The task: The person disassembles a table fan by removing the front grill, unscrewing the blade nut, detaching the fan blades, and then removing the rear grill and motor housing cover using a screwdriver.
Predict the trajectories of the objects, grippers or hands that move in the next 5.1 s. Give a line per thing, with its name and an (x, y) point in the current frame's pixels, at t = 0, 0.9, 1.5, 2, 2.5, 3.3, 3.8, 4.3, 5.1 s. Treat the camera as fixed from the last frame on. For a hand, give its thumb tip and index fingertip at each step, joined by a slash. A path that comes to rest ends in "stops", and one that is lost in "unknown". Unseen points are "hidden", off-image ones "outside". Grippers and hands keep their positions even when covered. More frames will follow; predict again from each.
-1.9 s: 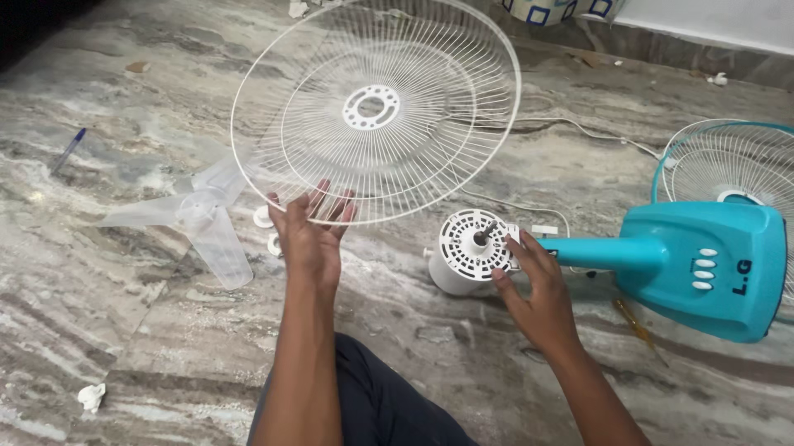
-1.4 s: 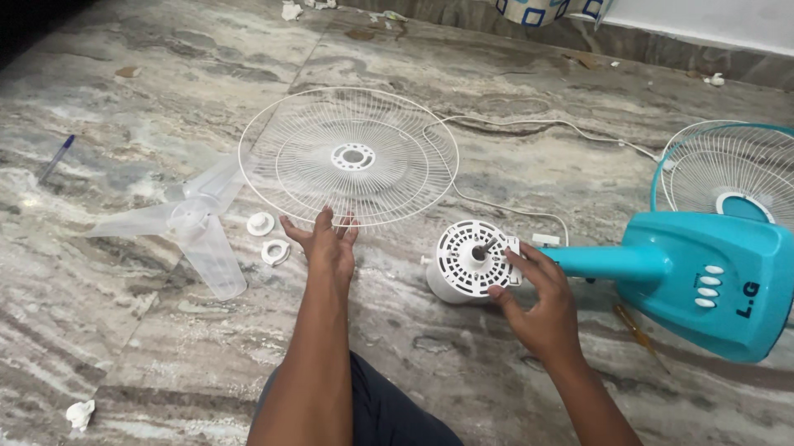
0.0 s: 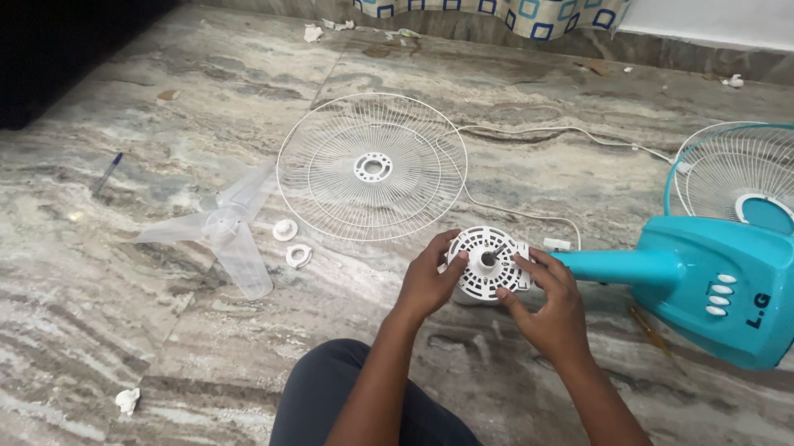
yellow screwdriver: (651, 333) (651, 333) (651, 333) hidden hidden (597, 285) (562, 285) (533, 289) (524, 295)
left hand: (466, 251)/(457, 230) (467, 285)/(459, 242) (459, 267)/(445, 235) (460, 263)/(444, 233) (492, 314)/(448, 223) (498, 334)/(465, 250) (495, 346)/(466, 253) (502, 346)/(465, 250) (503, 344)/(464, 249)
right hand: (499, 292)/(516, 257) (509, 287)/(517, 271) (530, 274)/(534, 263) (594, 323)/(626, 309) (584, 314)/(597, 311) (587, 280)/(597, 255) (544, 290)/(564, 273) (518, 298)/(532, 282) (508, 305)/(517, 289)

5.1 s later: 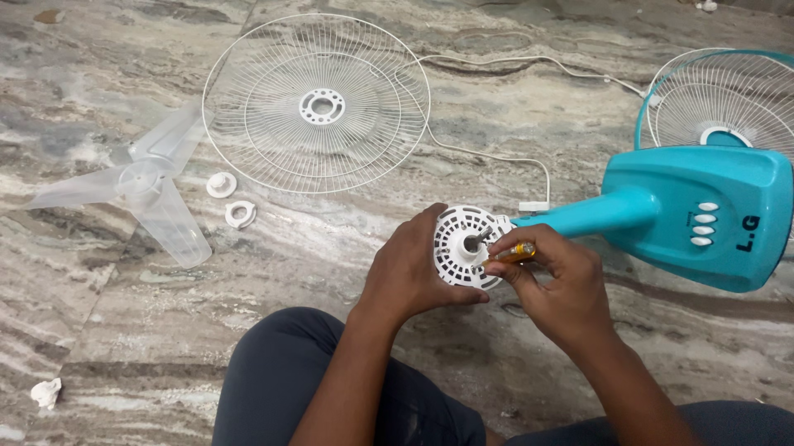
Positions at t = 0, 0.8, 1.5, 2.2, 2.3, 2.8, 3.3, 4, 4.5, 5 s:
right hand: (490, 265)/(499, 247) (493, 263)/(499, 248) (486, 274)/(488, 231) (501, 254)/(512, 236) (505, 253)/(507, 237) (485, 270)/(495, 236) (485, 263)/(498, 243) (481, 262)/(492, 232) (492, 253)/(505, 224) (498, 256)/(506, 229)

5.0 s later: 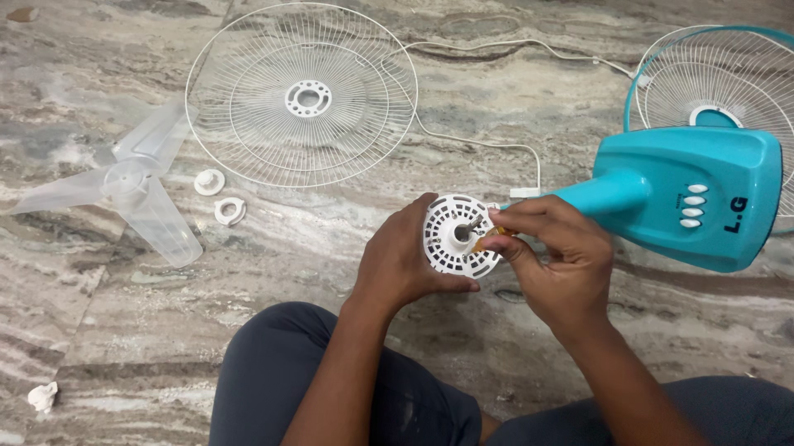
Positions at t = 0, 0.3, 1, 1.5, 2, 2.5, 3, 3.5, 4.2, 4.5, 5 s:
right hand: (486, 241)/(493, 213) (487, 242)/(480, 217) (487, 241)/(485, 215) (496, 237)/(493, 214) (491, 243)/(493, 222) (486, 252)/(497, 225) (492, 248)/(489, 227) (503, 235)/(501, 216) (500, 241)/(494, 226) (494, 249)/(503, 225) (489, 249)/(501, 224)

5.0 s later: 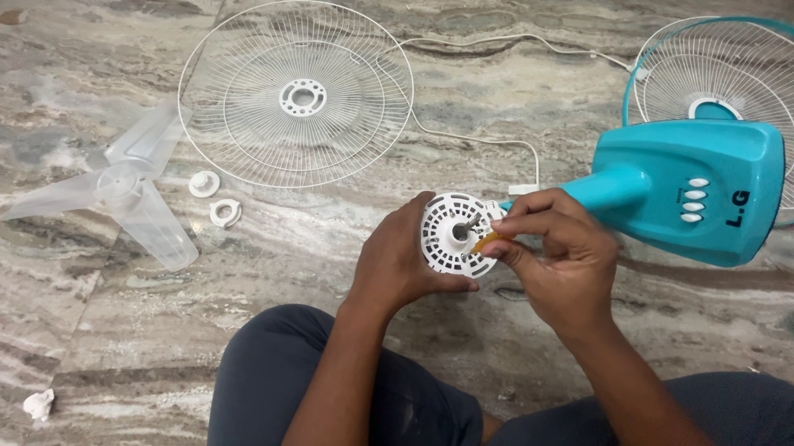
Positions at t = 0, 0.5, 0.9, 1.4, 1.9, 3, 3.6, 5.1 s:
yellow screwdriver: (486, 240) (484, 241) (487, 235) (486, 238) (491, 231) (509, 225) (502, 227) (501, 235)
small metal screw: (463, 256) (463, 256) (463, 256) (463, 256) (463, 256) (470, 247) hidden (340, 194)
left hand: (476, 294)/(438, 201) (476, 294)/(440, 200) (475, 294)/(441, 202) (475, 295)/(439, 201) (476, 295)/(433, 193) (466, 254)/(463, 243) (458, 246)/(464, 241) (336, 196)/(339, 185)
right hand: (484, 246)/(496, 220) (487, 247)/(496, 225) (496, 237)/(494, 219) (491, 245)/(488, 221) (501, 231)/(499, 197) (489, 219)/(487, 207) (484, 230)/(483, 214) (482, 236)/(481, 218)

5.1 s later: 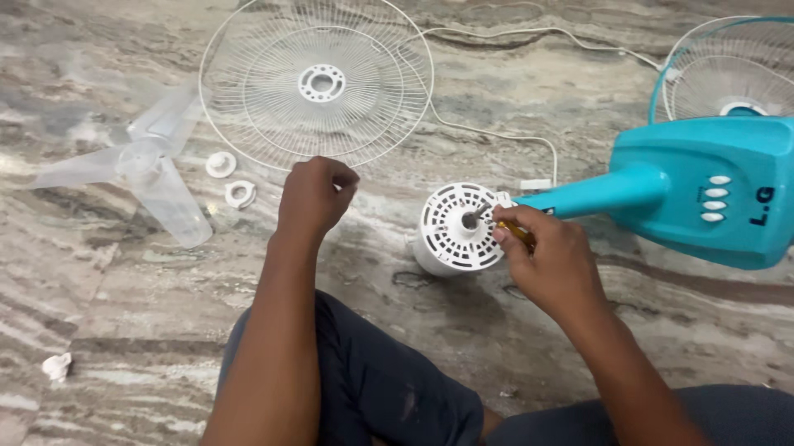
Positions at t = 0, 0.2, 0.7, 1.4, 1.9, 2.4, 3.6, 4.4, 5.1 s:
teal fan stand with white motor: (617, 192) (617, 192) (617, 192) (617, 192) (617, 192) (599, 192) (620, 192) stops
yellow screwdriver: (516, 232) (516, 231) (517, 229) (517, 232) (518, 229) (579, 194) (489, 225) stops
small metal screw: (355, 186) (349, 195) (336, 213) (334, 208) stops
left hand: (351, 187)/(353, 177) (339, 206)/(340, 193) (335, 216)/(330, 206) (334, 207)/(326, 193) (454, 257)/(436, 164) (458, 273)/(454, 189) (460, 261)/(459, 192) stops
right hand: (497, 232)/(497, 214) (497, 232)/(499, 211) (498, 233)/(498, 214) (497, 235)/(499, 214) (498, 232)/(502, 212) (581, 195)/(592, 171) (489, 230)/(495, 206) (488, 228)/(493, 207) (480, 232)/(493, 212)

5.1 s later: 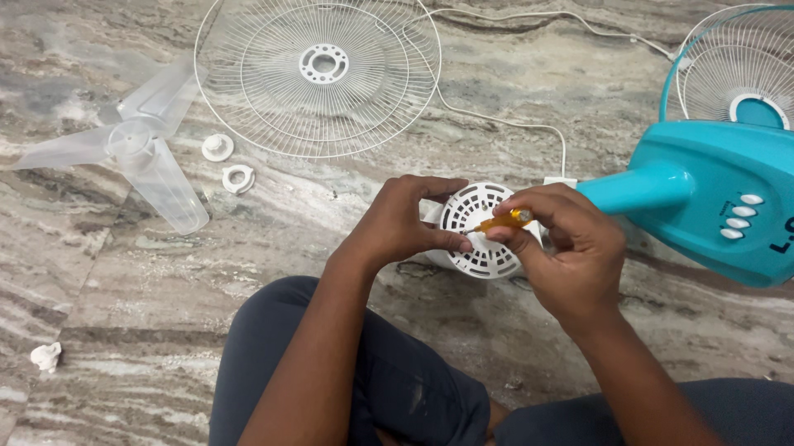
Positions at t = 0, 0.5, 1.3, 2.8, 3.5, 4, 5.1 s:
right hand: (492, 228)/(506, 207) (479, 238)/(494, 216) (502, 227)/(493, 214) (488, 228)/(499, 201) (486, 226)/(512, 190) (504, 212)/(498, 188) (485, 233)/(505, 203)

